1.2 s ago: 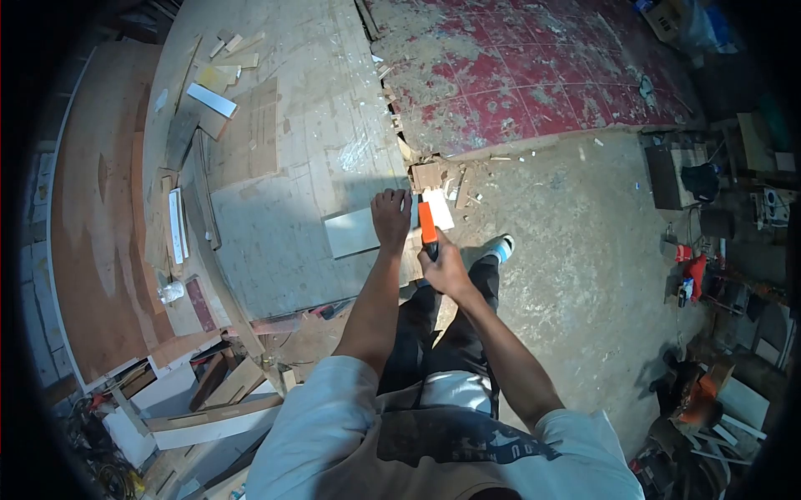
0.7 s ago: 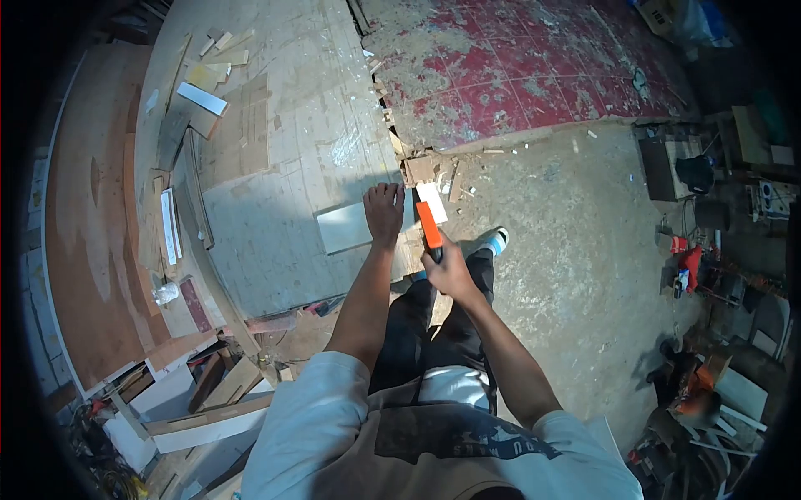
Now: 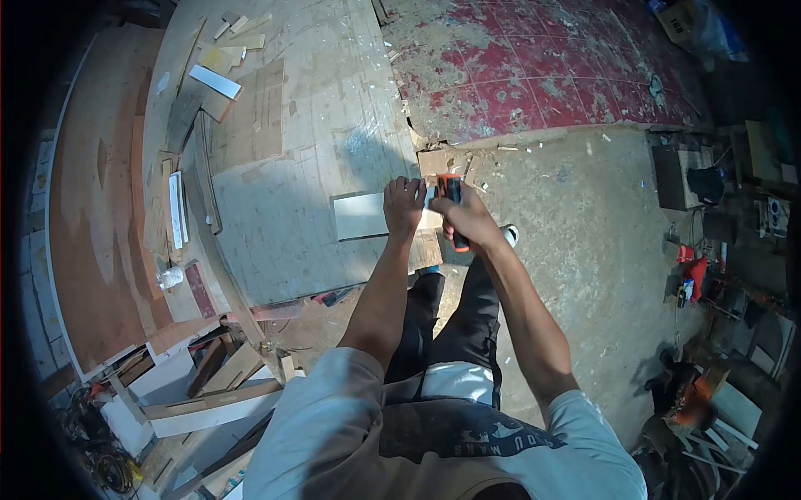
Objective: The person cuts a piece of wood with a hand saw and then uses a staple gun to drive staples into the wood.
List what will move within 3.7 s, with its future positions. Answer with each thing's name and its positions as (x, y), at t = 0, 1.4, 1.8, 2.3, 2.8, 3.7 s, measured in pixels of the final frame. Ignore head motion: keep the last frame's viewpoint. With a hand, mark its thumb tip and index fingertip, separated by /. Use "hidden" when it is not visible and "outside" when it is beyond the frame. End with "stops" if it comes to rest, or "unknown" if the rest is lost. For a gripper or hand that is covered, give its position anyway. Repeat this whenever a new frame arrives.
right hand: (435, 202)/(442, 199) (442, 207)/(444, 204) (437, 203)/(440, 204) (419, 189)/(423, 186) (431, 195)/(432, 192) (431, 211)/(431, 199)

